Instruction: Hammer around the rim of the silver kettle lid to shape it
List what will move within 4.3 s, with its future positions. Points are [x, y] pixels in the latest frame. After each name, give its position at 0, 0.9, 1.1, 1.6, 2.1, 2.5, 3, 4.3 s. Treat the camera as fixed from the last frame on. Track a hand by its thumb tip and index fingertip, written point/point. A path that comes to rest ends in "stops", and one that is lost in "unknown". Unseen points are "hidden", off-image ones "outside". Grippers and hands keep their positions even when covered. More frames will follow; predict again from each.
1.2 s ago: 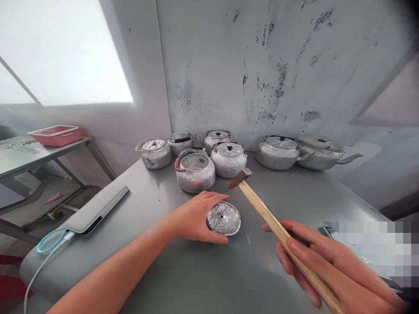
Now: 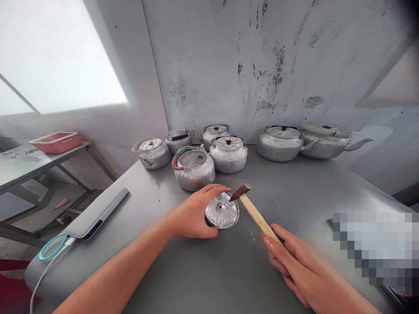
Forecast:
wooden-handled hammer: [264, 227] [257, 229] [256, 229] [256, 230] [254, 232] [253, 232] [253, 234] [261, 226]
left hand: [216, 229]/[234, 190] [215, 221]/[233, 186] [216, 222]/[232, 186] [215, 221]/[233, 188] [216, 220]/[235, 189] [216, 221]/[233, 187] [219, 224]/[232, 187] [223, 228]/[231, 185]
right hand: [261, 233]/[278, 257] [258, 238]/[272, 264] [263, 241]/[262, 258] [265, 252]/[269, 264] [263, 250]/[264, 261] [263, 250]/[267, 269] [264, 251]/[268, 270] [270, 242]/[266, 246]

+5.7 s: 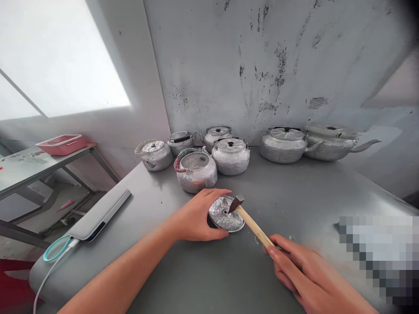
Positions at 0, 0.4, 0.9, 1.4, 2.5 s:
right hand: [266, 248]/[267, 264] [273, 256]/[265, 250] [269, 259]/[280, 279] [271, 263]/[277, 278] [269, 251]/[276, 274]

